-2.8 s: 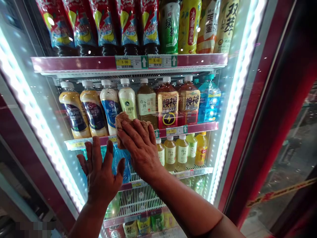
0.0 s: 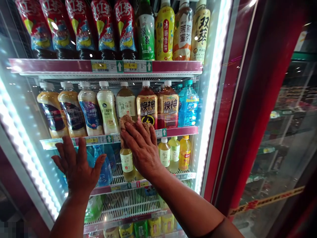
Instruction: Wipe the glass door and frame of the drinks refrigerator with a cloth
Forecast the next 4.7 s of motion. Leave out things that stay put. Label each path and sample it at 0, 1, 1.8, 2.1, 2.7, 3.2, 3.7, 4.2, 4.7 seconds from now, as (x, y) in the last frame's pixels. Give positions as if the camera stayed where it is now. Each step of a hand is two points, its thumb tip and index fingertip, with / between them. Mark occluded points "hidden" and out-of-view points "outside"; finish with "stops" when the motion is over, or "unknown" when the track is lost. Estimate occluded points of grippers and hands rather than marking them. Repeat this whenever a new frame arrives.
brown cleaning cloth: (132, 129) (139, 127) (147, 123) (146, 129) (162, 127) (174, 123) (189, 121) (200, 115) (202, 116)
left hand: (103, 154)/(81, 139) (109, 156)/(90, 138) (112, 155)/(94, 137) (111, 155)/(94, 137) (133, 149)/(124, 131) (132, 150)/(124, 133) (133, 149)/(125, 132) (134, 149)/(125, 132) (141, 146)/(132, 128)
right hand: (130, 144)/(121, 131) (140, 140)/(130, 125) (144, 132)/(142, 118) (147, 139)/(140, 124) (164, 137)/(154, 124) (176, 134)/(172, 121) (187, 132)/(185, 118) (197, 126)/(198, 111) (200, 127)/(202, 112)

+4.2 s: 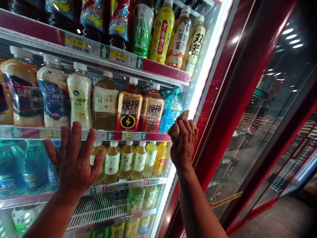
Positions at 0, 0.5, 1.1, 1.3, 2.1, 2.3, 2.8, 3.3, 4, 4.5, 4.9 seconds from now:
brown cleaning cloth: (179, 125) (182, 126) (193, 130) (194, 129) (198, 123) (200, 116) (198, 115) (190, 118) (172, 123) (163, 120) (151, 126)
left hand: (104, 151)/(94, 131) (113, 149)/(103, 128) (158, 150)/(160, 130) (157, 150)/(160, 130) (160, 152)/(160, 131) (160, 153)/(160, 130) (159, 154)/(161, 131) (145, 142)/(146, 118) (140, 145)/(140, 120) (135, 147)/(138, 125) (102, 140)/(94, 112)
right hand: (175, 135)/(179, 121) (178, 136)/(182, 122) (190, 138)/(193, 126) (192, 137)/(197, 126) (194, 130)/(201, 117) (195, 124)/(203, 112) (191, 124)/(198, 110) (184, 128)/(190, 114) (169, 133)/(169, 120) (161, 131)/(159, 118) (150, 137)/(144, 124)

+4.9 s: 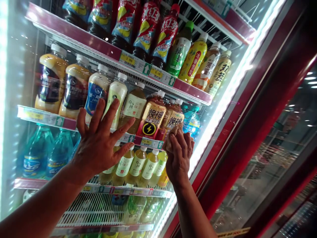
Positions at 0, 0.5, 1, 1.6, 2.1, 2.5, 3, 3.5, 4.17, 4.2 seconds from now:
brown cleaning cloth: (175, 138) (171, 132) (164, 127) (155, 128) (152, 122) (152, 119) (137, 118) (122, 117) (106, 107) (108, 105)
left hand: (131, 142)/(137, 118) (112, 138)/(111, 112) (106, 146)/(106, 118) (104, 146)/(103, 119) (103, 144)/(104, 120) (101, 143)/(105, 122) (97, 145)/(105, 126) (68, 137)/(82, 121) (53, 123)/(58, 96) (53, 123)/(58, 96)
right hand: (170, 148)/(171, 135) (167, 142)/(169, 128) (158, 137)/(161, 123) (149, 136)/(151, 121) (146, 135)/(144, 119) (146, 134)/(145, 117) (132, 132)/(129, 114) (119, 129)/(115, 110) (105, 125)/(97, 100) (105, 123)/(99, 98)

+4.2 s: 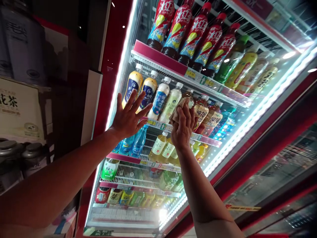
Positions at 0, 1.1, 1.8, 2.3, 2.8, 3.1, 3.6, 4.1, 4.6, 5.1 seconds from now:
brown cleaning cloth: (183, 110) (164, 103) (153, 98) (146, 90) (143, 86) (137, 90) (125, 76) (117, 70) (120, 61) (134, 64)
left hand: (146, 121)/(153, 104) (138, 125)/(148, 107) (131, 127)/(139, 111) (128, 113)/(131, 98) (123, 106)/(129, 95) (117, 99)/(126, 91) (109, 78)/(120, 56) (115, 69)/(112, 32) (118, 64)/(113, 36) (115, 69)/(115, 40)
right hand: (177, 122)/(179, 106) (158, 114)/(160, 97) (146, 108)/(145, 92) (144, 104)/(137, 89) (141, 99)/(132, 84) (136, 102)/(126, 84) (127, 90)/(115, 72) (114, 84)/(105, 66) (117, 78)/(111, 57) (134, 82)/(126, 58)

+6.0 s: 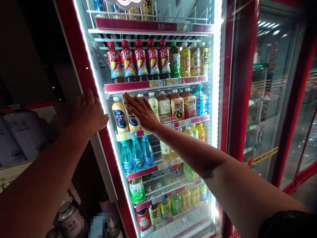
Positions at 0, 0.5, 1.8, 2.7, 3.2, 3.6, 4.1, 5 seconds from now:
brown cleaning cloth: (131, 104) (138, 107) (158, 107) (167, 102) (175, 99) (181, 98) (186, 100) (196, 97)
left hand: (107, 114)/(95, 95) (131, 113)/(111, 96) (133, 117)/(115, 100) (130, 117)/(114, 101) (144, 114)/(134, 101) (169, 115)/(168, 101) stops
right hand: (136, 114)/(125, 106) (144, 115)/(133, 108) (163, 116)/(153, 110) (172, 113)/(164, 104) (178, 109)/(170, 99) (182, 108)/(176, 98) (188, 108)/(182, 99) (194, 104)/(190, 95)

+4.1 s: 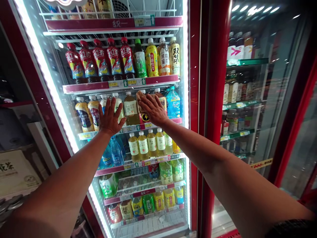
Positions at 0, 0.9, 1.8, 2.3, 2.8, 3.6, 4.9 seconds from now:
brown cleaning cloth: (144, 102) (156, 99) (166, 100) (172, 97) (173, 100) (185, 93) (189, 80)
left hand: (126, 118)/(123, 103) (126, 118)/(123, 103) (126, 118)/(126, 106) (133, 117)/(128, 102) (156, 117)/(158, 102) stops
right hand: (146, 110)/(138, 102) (154, 107)/(150, 97) (164, 107)/(161, 96) (170, 105)/(166, 95) (173, 108)/(168, 99) (185, 101)/(183, 89) (187, 88)/(186, 77)

